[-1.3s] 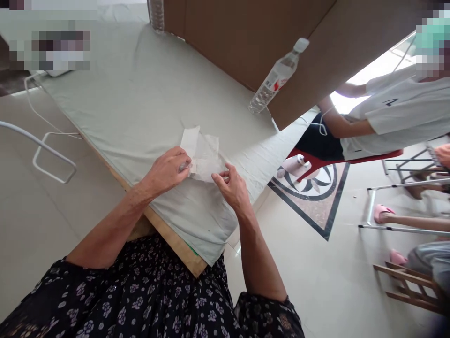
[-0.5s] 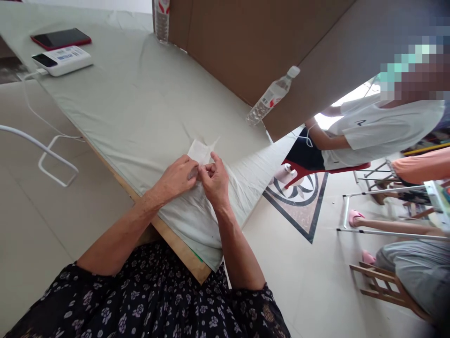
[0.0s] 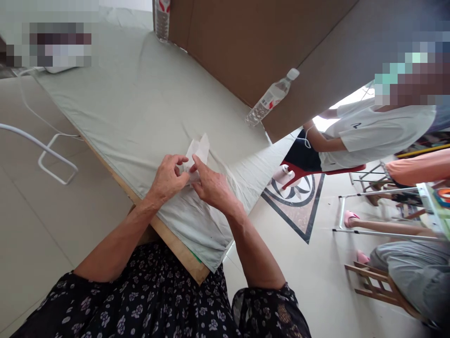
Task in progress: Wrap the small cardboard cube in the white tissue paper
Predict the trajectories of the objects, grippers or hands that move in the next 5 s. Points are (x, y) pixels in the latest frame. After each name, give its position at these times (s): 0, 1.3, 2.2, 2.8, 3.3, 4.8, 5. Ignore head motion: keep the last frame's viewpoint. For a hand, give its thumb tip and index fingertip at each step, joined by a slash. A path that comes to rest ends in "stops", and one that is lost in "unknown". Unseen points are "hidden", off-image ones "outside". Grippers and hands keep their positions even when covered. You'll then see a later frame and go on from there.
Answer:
white tissue paper: (198, 156) (199, 164) (193, 170) (194, 167) (195, 168) (192, 171) (194, 173)
left hand: (186, 173)/(188, 161) (192, 175)/(186, 157) (188, 182)/(193, 163) (198, 175)/(191, 150) (198, 177)/(190, 150) (190, 171)/(184, 155) (193, 174)/(193, 170)
right hand: (196, 183)/(189, 156) (198, 158)/(197, 160) (195, 174)/(193, 168) (205, 165)/(204, 153) (191, 184)/(195, 165) (193, 171)/(199, 156) (198, 166)/(200, 154)

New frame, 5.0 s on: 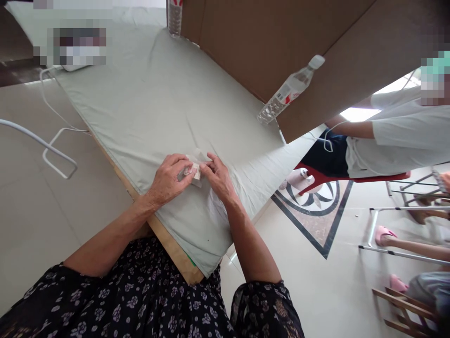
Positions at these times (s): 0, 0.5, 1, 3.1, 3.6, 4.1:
left hand: (192, 171)/(193, 167) (191, 171)/(193, 167) (191, 171)/(191, 165) (189, 175)/(190, 171) (184, 173)/(188, 166) (180, 171)/(183, 161)
right hand: (199, 163)/(203, 151) (196, 152)/(197, 140) (197, 164)/(194, 165) unknown

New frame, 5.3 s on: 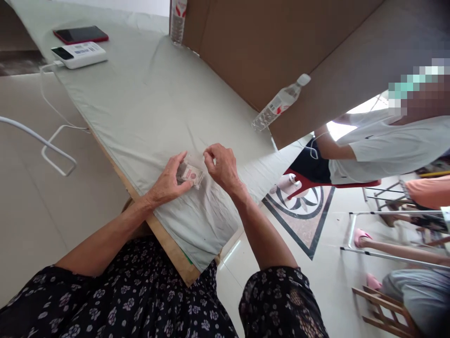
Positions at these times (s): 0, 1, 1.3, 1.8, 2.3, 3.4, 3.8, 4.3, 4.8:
white tissue paper: (192, 173) (199, 168) (204, 159) (203, 159) (203, 155) (196, 167) stops
small cardboard cube: (190, 175) (197, 174) (200, 174) (200, 174) (200, 174) (246, 169) (248, 173) stops
left hand: (191, 181)/(189, 152) (198, 156)/(194, 158) (189, 143)/(184, 139) (180, 154)/(181, 154) (193, 158)/(201, 150) (184, 188)/(184, 159) (185, 186)/(186, 162) (185, 185)/(189, 163) (183, 188)/(185, 162)
right hand: (207, 153)/(203, 157) (197, 164)/(206, 162) (221, 158)/(220, 155) (221, 161)/(222, 154) (214, 160)/(219, 149) (240, 174)/(247, 163) (208, 177)/(208, 163) (198, 179)/(203, 165) (201, 182)/(208, 168)

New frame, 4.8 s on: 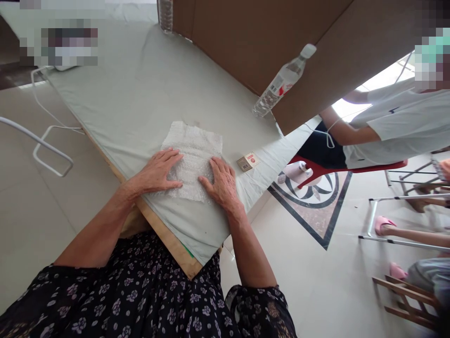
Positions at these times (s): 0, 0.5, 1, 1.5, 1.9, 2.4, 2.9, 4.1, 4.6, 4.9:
white tissue paper: (192, 161) (192, 161) (192, 161) (192, 161) (192, 161) (193, 156) (195, 153) (200, 148) (198, 145) (196, 145)
small cardboard cube: (247, 162) (248, 162) (205, 159) (190, 162) (189, 162) (190, 163) (190, 163) (193, 163) hidden hidden
left hand: (181, 183)/(182, 156) (181, 184)/(181, 154) (181, 184)/(182, 152) (181, 184)/(183, 153) (181, 183)/(183, 152) (169, 198)/(176, 174) (180, 167)/(178, 170) (187, 157)/(184, 159) (187, 158)/(182, 159) (176, 156)/(176, 150)
right hand: (199, 175)/(206, 160) (238, 167)/(251, 154) (205, 167)/(211, 148) (191, 170)/(190, 154) (192, 170)/(192, 150) (194, 193)/(190, 193) (192, 174)/(195, 173) (196, 157)/(199, 161) (192, 167)/(187, 163) (187, 166)/(183, 162)

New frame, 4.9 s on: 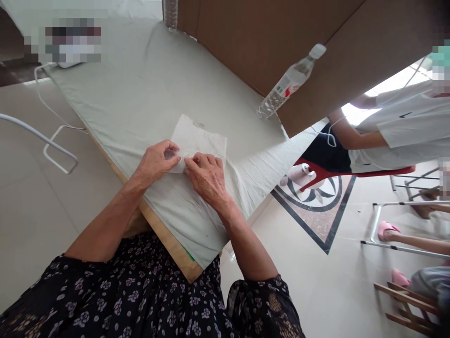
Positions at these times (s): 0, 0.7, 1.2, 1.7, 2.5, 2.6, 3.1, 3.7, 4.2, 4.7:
white tissue paper: (199, 146) (201, 146) (207, 147) (209, 155) (207, 150) (207, 150) (206, 149) (203, 147) (198, 144) (198, 144)
left hand: (178, 157)/(178, 151) (181, 155)/(177, 157) (185, 162)/(190, 157) (194, 161)/(197, 162) (194, 162)/(196, 162) (194, 163)/(196, 162) (195, 164)/(198, 165) (193, 166)/(202, 163) (193, 166)/(200, 148) (190, 164)/(192, 151)
right hand: (189, 167)/(185, 164) (187, 165)/(186, 165) (194, 167)/(189, 168) (221, 173)/(229, 164) (207, 165)/(221, 147) (208, 166)/(221, 148) (207, 159)/(218, 143) (206, 158)/(215, 142) (199, 162)/(197, 146) (197, 169)/(190, 143)

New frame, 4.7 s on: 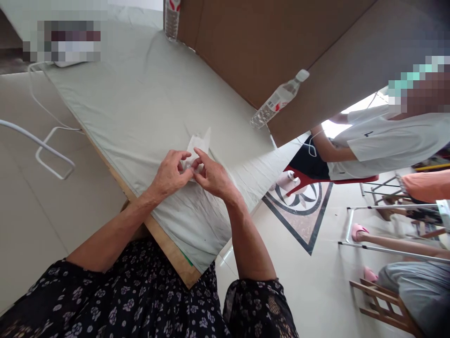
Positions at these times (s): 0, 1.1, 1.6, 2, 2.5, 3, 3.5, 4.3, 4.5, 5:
white tissue paper: (198, 150) (198, 155) (199, 152) (196, 172) (198, 167) (195, 170) (194, 163) (190, 168) stops
left hand: (189, 169)/(191, 156) (194, 170)/(199, 164) (194, 170)/(198, 163) (191, 172)/(190, 157) (191, 171)/(194, 160) (197, 176)/(194, 152) (193, 167)/(189, 146) stops
right hand: (196, 175)/(189, 149) (201, 151)/(205, 149) (197, 147)/(199, 147) (194, 173)/(195, 170) (195, 171)/(196, 161) (199, 164)/(198, 171) (195, 169)/(195, 161) (193, 163)/(190, 166) (194, 162)/(191, 167) (193, 154)/(191, 156)

